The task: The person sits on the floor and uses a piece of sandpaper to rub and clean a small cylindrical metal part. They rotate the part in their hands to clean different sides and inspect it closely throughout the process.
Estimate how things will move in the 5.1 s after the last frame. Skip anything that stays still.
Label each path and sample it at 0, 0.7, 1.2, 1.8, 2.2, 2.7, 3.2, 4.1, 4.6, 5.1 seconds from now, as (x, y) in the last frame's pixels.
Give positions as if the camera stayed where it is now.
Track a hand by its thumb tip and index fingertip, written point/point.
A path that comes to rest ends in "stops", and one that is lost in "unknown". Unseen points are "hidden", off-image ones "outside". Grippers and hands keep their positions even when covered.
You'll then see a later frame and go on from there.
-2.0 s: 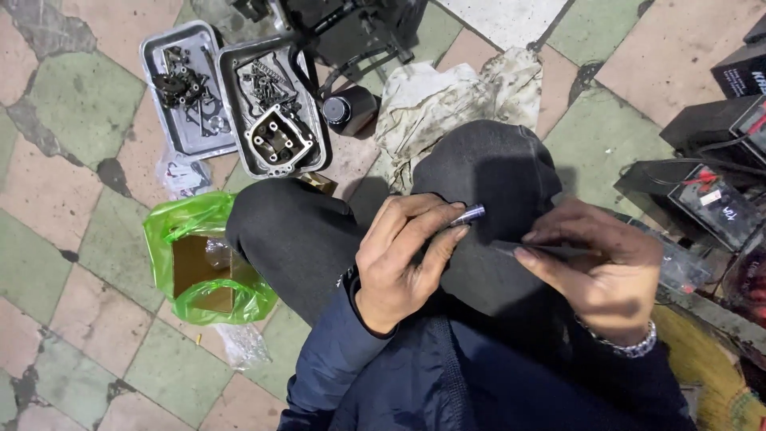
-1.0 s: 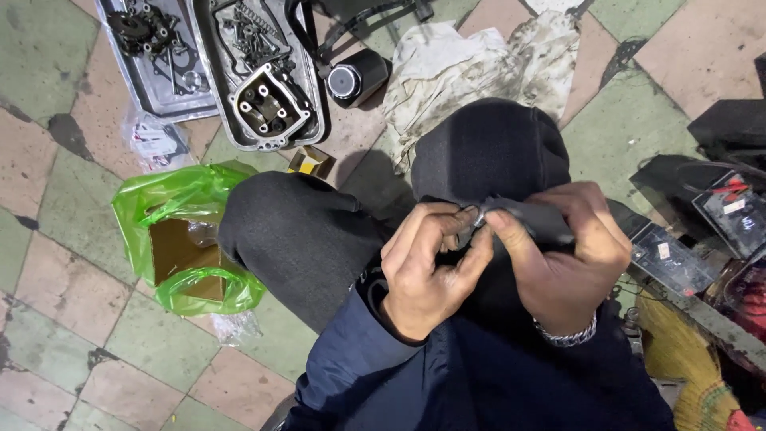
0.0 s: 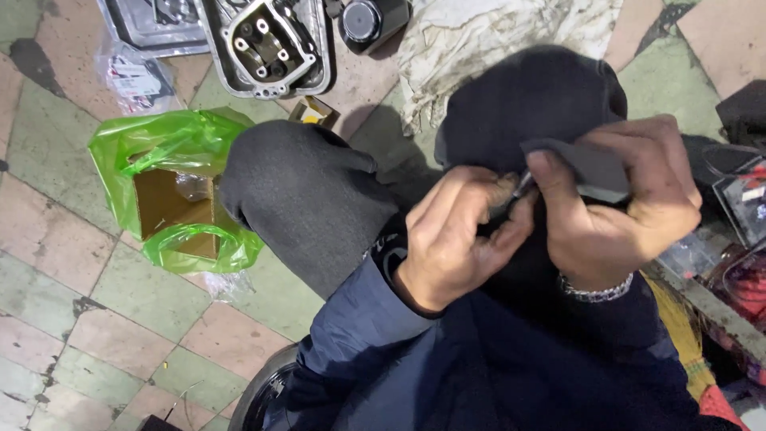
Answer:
small cylindrical metal pin: (521, 187) (513, 193) (513, 193) (524, 196) (543, 202) (562, 214) (563, 202) (541, 212) (553, 207) (535, 221)
dark grey sandpaper: (582, 169) (573, 195) (574, 192) (625, 204) (617, 234) (602, 239) (595, 224) (592, 226) (609, 204) (606, 192)
left hand: (516, 195)/(505, 187) (517, 197)/(499, 191) (510, 199)/(498, 191) (518, 207)/(503, 200) (537, 215)/(531, 196) (560, 233)/(559, 202) (552, 219)/(554, 207) (546, 217)/(538, 221) (545, 220)/(540, 218) (543, 229)/(540, 210)
right hand: (536, 148)/(577, 148) (533, 177)/(576, 178) (532, 163)/(579, 162) (579, 188)/(626, 186) (574, 226)/(627, 213) (564, 215)/(594, 211) (557, 199)/(589, 200) (554, 193)/(585, 199) (567, 185)/(599, 178) (584, 218)/(656, 187)

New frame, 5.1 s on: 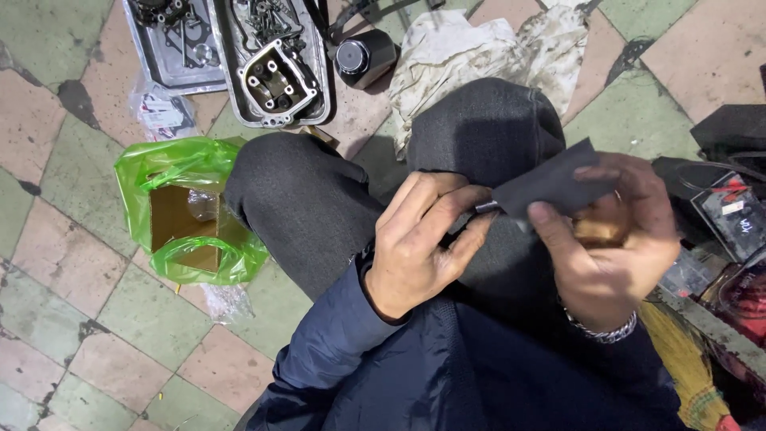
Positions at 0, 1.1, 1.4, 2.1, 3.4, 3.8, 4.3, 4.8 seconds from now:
small cylindrical metal pin: (485, 206) (479, 200) (476, 200) (472, 199) (467, 212) stops
dark grey sandpaper: (551, 186) (547, 221) (532, 213) (522, 215) (510, 211) (510, 220) stops
left hand: (493, 214)/(486, 195) (473, 211)/(467, 204) (478, 209)/(465, 206) (470, 204)/(460, 201) (469, 213)/(459, 211) stops
right hand: (536, 211)/(588, 177) (535, 222)/(563, 200) (495, 205)/(521, 192) (505, 209)/(525, 194) (483, 188)/(513, 192) (480, 206)/(508, 216) stops

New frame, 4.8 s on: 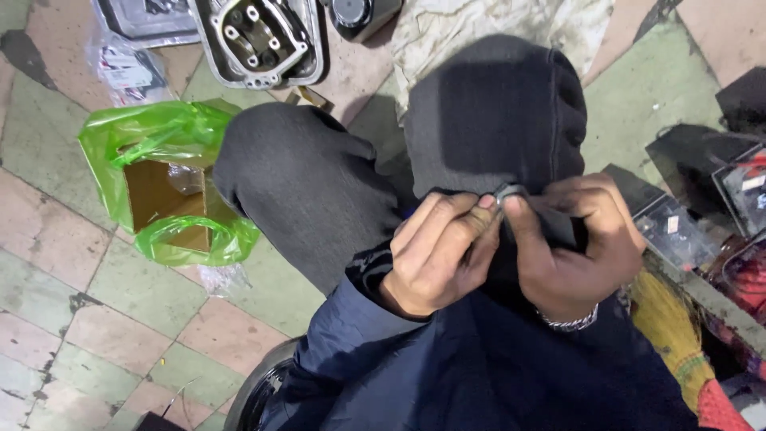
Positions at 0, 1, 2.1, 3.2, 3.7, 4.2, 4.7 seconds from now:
small cylindrical metal pin: (496, 204) (509, 210) hidden (502, 212) (501, 226) (497, 270) (466, 255)
dark grey sandpaper: (548, 219) (554, 228) (533, 215) (575, 179) (552, 233) (527, 239) (503, 237)
left hand: (495, 203)/(489, 206) (509, 219)/(491, 221) (506, 221)/(491, 224) (502, 218)/(488, 216) (500, 239)/(494, 219) (499, 289)/(480, 277) (455, 278)/(447, 263)
right hand: (509, 197)/(545, 213) (555, 216)/(575, 187) (516, 195)/(550, 214) (557, 175)/(584, 165) (547, 229)/(604, 163) (503, 253)/(523, 215) (518, 236)/(499, 204)

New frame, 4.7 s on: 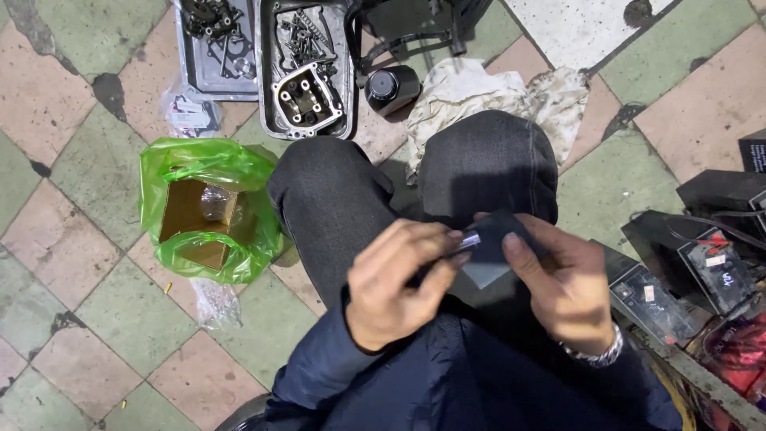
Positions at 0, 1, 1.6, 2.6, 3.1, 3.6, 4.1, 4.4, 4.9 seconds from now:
small cylindrical metal pin: (466, 242) (446, 230) (416, 226) (444, 234) (459, 243) (442, 249) (448, 261) (445, 252) (442, 258)
dark grey sandpaper: (493, 248) (474, 219) (473, 221) (479, 232) (493, 238) (469, 254) (466, 278) (458, 265) (467, 278)
left hand: (457, 261)/(452, 245) (453, 237)/(439, 221) (424, 233)/(408, 225) (450, 241)/(438, 227) (450, 244)/(456, 235) (435, 259)/(427, 241) (439, 275)/(432, 258) (433, 265)/(432, 250) (432, 268)/(430, 256)
right hand: (504, 246)/(491, 224) (464, 287)/(470, 237) (483, 241)/(473, 238) (472, 307)/(474, 238) (465, 246)/(462, 224) (473, 253)/(458, 229) (469, 262)/(450, 250) (471, 251)/(438, 241) (470, 246)/(438, 247)

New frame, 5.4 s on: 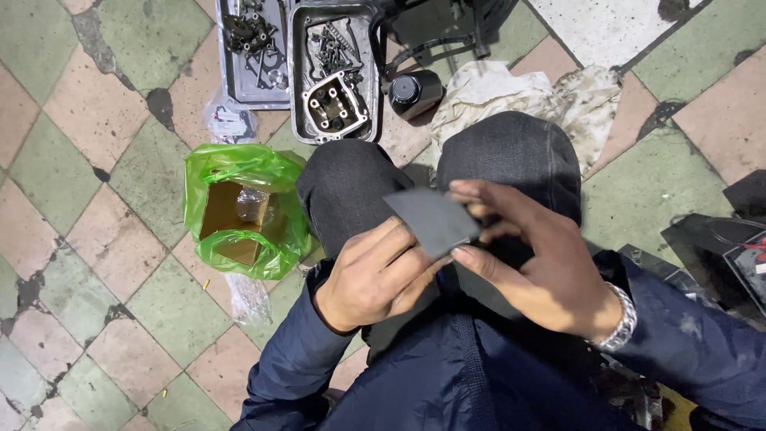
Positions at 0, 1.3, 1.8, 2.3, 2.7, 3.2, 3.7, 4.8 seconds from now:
small cylindrical metal pin: hidden hidden hidden hidden hidden (330, 146) (335, 164) (343, 175)
dark grey sandpaper: (433, 220) (493, 253) (469, 314) (366, 252) (339, 128) (365, 142) (380, 145) (360, 178)
small torn sandpaper scrap: hidden hidden hidden hidden (394, 148) (389, 139) (385, 133) (385, 133)
left hand: (438, 258)/(440, 247) (476, 247)/(470, 246) (446, 288)/(443, 289) (321, 220)/(359, 232) (320, 111)/(338, 123) (349, 120)/(353, 125) (334, 167)/(327, 145) (341, 179)/(335, 165)
right hand: (462, 260)/(458, 186) (509, 239)/(497, 220) (492, 292)/(496, 278) (371, 222)/(384, 213) (409, 118)/(405, 122) (372, 136)/(370, 129) (382, 141)/(382, 144) (357, 182)/(352, 160)

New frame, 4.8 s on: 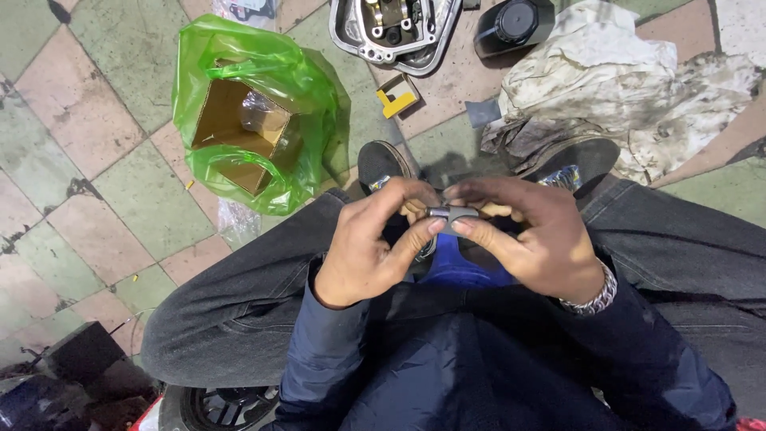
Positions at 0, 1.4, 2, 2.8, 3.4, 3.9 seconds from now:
small cylindrical metal pin: (443, 212) (472, 281) (474, 290) (471, 309) hidden hidden
dark grey sandpaper: (462, 219) (478, 283) (479, 297) (480, 315) (484, 325) (483, 327)
left hand: (442, 222)/(438, 199) (467, 283)/(457, 285) (464, 280)/(464, 299) (476, 321)/(449, 304) (461, 312)/(449, 313) (461, 305)/(450, 310)
right hand: (456, 223)/(456, 188) (471, 287)/(468, 278) (474, 292)/(491, 282) (485, 306)/(479, 327) (489, 306)/(489, 346) (483, 303)/(487, 346)

